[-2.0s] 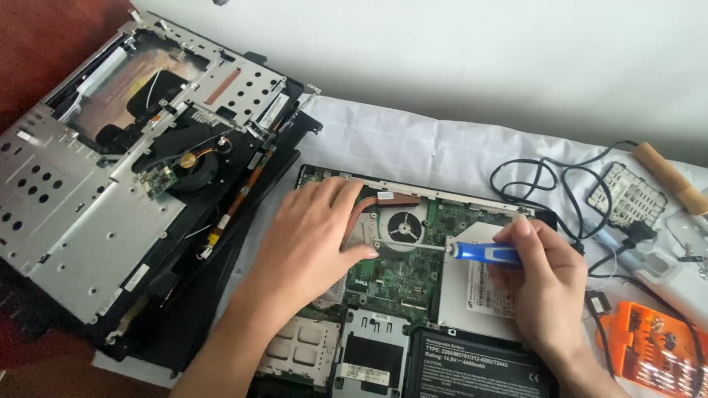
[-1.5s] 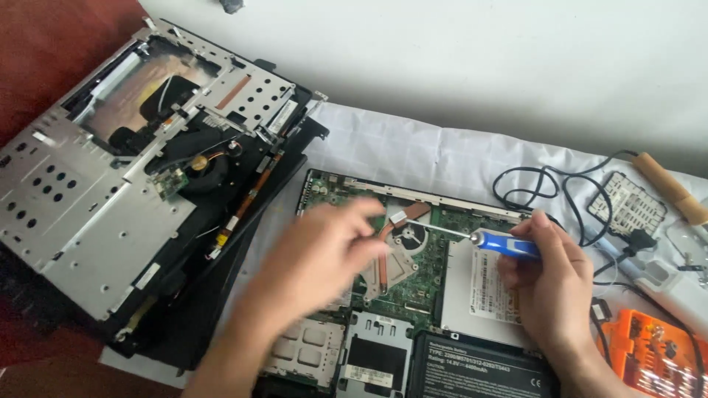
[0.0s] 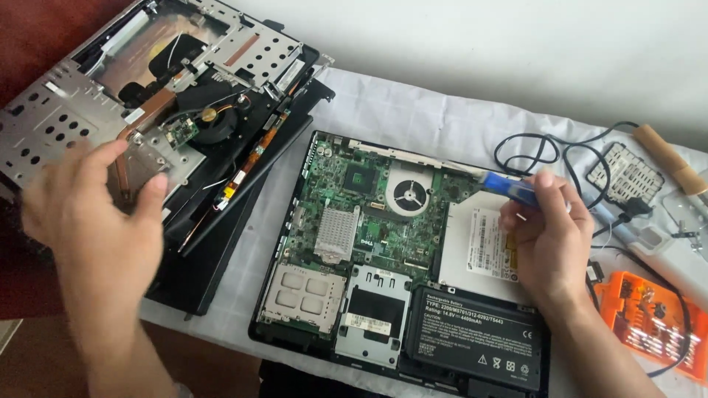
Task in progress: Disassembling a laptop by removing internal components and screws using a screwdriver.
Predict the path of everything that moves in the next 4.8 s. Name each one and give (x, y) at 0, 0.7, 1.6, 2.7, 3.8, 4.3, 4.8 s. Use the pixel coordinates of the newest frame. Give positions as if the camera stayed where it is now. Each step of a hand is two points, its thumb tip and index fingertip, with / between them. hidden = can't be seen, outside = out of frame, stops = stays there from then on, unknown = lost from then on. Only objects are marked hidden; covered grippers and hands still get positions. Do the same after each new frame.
blue and grey screwdriver: (507, 187) (381, 134) (372, 136) (367, 149) (391, 146) (377, 140) (374, 143)
left hand: (162, 185)/(123, 144) (369, 193)/(377, 190) (359, 190)/(371, 180) (371, 187)/(353, 191) (356, 243)/(351, 214) (356, 244)/(349, 215) (362, 198)/(364, 191)
right hand: (543, 175)/(531, 189) (372, 173)/(372, 144) (363, 177)/(361, 146) (363, 183)/(353, 163) (362, 187)/(378, 159) (355, 194)/(371, 148) (366, 181)/(366, 151)

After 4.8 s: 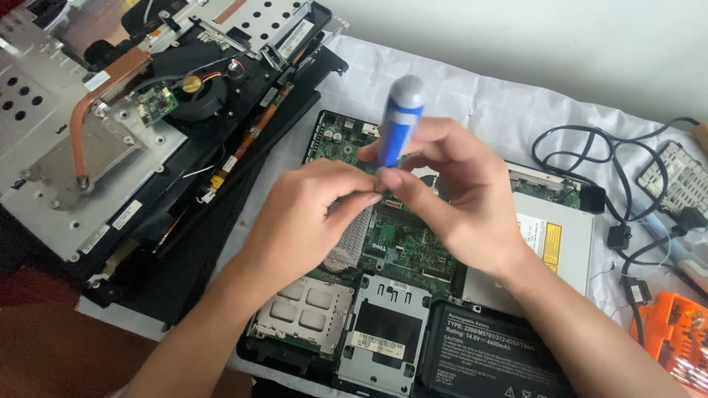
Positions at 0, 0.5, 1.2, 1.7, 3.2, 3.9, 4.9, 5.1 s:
blue and grey screwdriver: (396, 133) (425, 151) (427, 119) (446, 102) (542, 212) (522, 195) (347, 188) (348, 191)
left hand: (375, 198)/(377, 190) (386, 203)/(371, 194) (366, 212)/(364, 198) (350, 210)/(358, 214) (699, 342)/outside outside (312, 242)/(319, 233) (311, 240)/(320, 231)
right hand: (384, 181)/(386, 143) (375, 197)/(379, 168) (397, 167)/(393, 132) (413, 144)/(412, 120) (508, 229)/(499, 210) (507, 247)/(504, 225) (323, 242)/(319, 204) (324, 242)/(319, 208)

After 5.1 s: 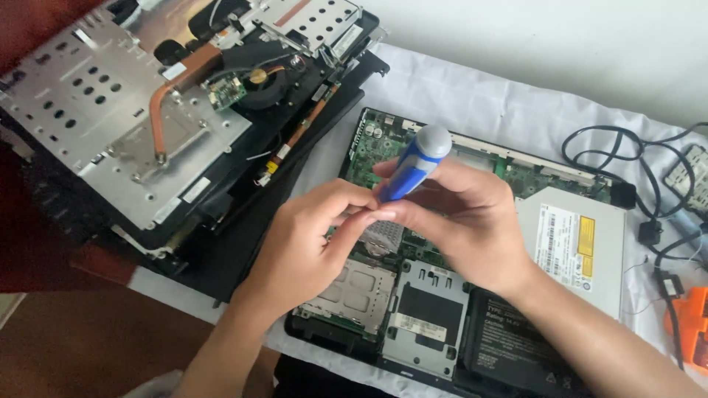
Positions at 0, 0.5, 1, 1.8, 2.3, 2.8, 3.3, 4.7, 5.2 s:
blue and grey screwdriver: (409, 171) (409, 172) (399, 178) (359, 173) (315, 205) (358, 200) (316, 243) (353, 202) (353, 202)
small silver finned heatsink: (383, 235) (383, 235) (383, 235) (383, 235) (383, 235) (383, 235) (383, 235) (382, 222) (390, 218)
left hand: (372, 217)/(378, 210) (366, 214)/(372, 211) (366, 216)/(376, 211) (373, 224)/(356, 221) (373, 215)/(381, 181) (394, 232)/(360, 226) (398, 228)/(387, 197) (347, 219)/(355, 222) (364, 218)/(353, 237)
right hand: (386, 218)/(383, 186) (378, 221)/(378, 189) (380, 218)/(387, 179) (384, 208)/(375, 184) (384, 224)/(376, 194) (387, 223)/(376, 195) (387, 220)/(383, 195) (374, 259)/(382, 202) (379, 254)/(379, 187)

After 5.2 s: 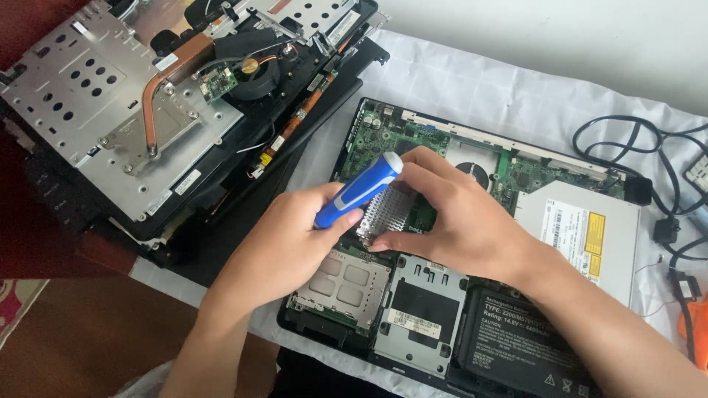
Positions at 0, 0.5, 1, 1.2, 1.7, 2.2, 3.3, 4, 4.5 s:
blue and grey screwdriver: (348, 196) (351, 193) (348, 190) (347, 188) (354, 192) (337, 190) (351, 189) (351, 199) (361, 212)
small silver finned heatsink: (387, 212) (385, 217) (376, 217) (374, 219) (377, 233) (378, 212) (394, 216) (429, 226) (425, 229)
left hand: (359, 213)/(348, 231) (361, 214)/(355, 229) (354, 208)/(335, 236) (352, 208)/(336, 233) (356, 210)/(336, 235) (355, 209)/(352, 204) (372, 212)/(373, 207) (350, 213)/(347, 214) (359, 224)/(347, 229)
right hand: (373, 250)/(375, 181) (374, 250)/(384, 209) (378, 234)/(367, 226) (378, 228)/(367, 225) (374, 227)/(371, 224) (686, 295)/(678, 280) outside (436, 269)/(445, 210) (436, 268)/(437, 215)

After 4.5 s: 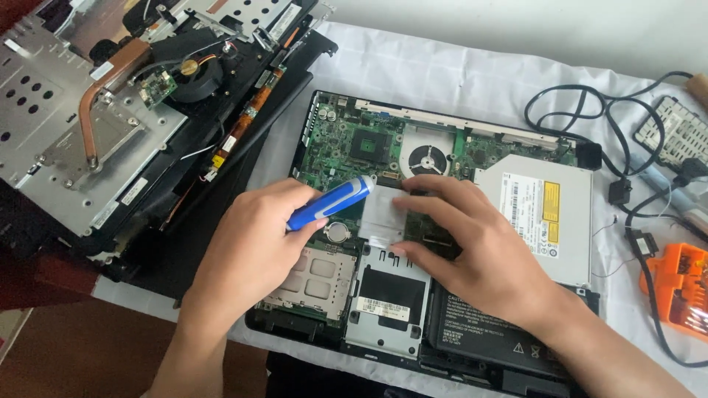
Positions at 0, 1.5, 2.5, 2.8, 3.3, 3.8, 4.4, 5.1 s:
blue and grey screwdriver: (323, 207) (378, 170) (380, 173) (381, 172) (384, 176) (376, 165) (382, 174) (388, 176)
small silver finned heatsink: (383, 216) (401, 215) (403, 209) (400, 210) stops
left hand: (322, 219)/(310, 225) (363, 187)/(359, 177) (331, 191)/(350, 168) (339, 181)/(349, 165) (341, 181)/(351, 169) (355, 177)/(351, 168) (355, 179)/(370, 166) (339, 188)/(373, 162)
right hand: (397, 253)/(394, 201) (404, 252)/(407, 218) (407, 247)/(408, 221) stops

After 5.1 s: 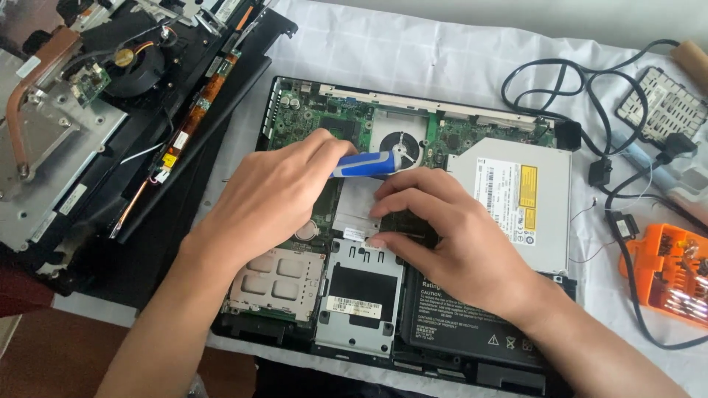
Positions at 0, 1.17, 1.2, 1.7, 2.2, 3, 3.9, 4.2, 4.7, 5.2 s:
blue and grey screwdriver: (358, 165) (299, 114) (297, 113) (295, 112) (295, 112) (288, 115) (470, 201) (364, 157) (286, 127) (299, 133)
left hand: (308, 180)/(341, 151) (289, 127)/(293, 114) (288, 127)/(293, 112) (282, 126)/(287, 111) (289, 126)/(287, 104) (310, 133)/(304, 134) (493, 212)/(501, 195) (380, 180)/(383, 147) (313, 152)/(308, 131) (323, 155)/(318, 132)
right hand: (375, 246)/(373, 218) (334, 167)/(326, 164) (332, 167)/(326, 161) (341, 158)/(329, 159) (342, 180)/(331, 160) (333, 154)/(326, 159) (547, 219)/(485, 211) outside/(686, 212) outside outside

